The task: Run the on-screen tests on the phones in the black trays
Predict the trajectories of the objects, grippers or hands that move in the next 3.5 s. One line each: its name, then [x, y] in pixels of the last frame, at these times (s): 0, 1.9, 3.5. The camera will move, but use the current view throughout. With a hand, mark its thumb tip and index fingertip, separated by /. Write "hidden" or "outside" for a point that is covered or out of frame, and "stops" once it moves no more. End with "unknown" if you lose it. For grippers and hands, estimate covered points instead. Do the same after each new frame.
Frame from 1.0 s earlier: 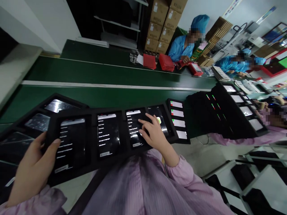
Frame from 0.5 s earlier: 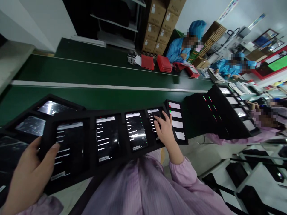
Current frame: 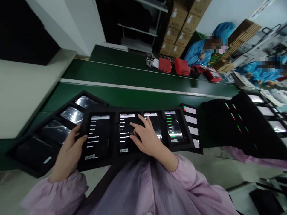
left hand: [86, 133]/[82, 123] [81, 131]/[83, 129] unknown
right hand: [129, 135]/[131, 138] [149, 133]/[146, 133] [166, 145]/[163, 149]

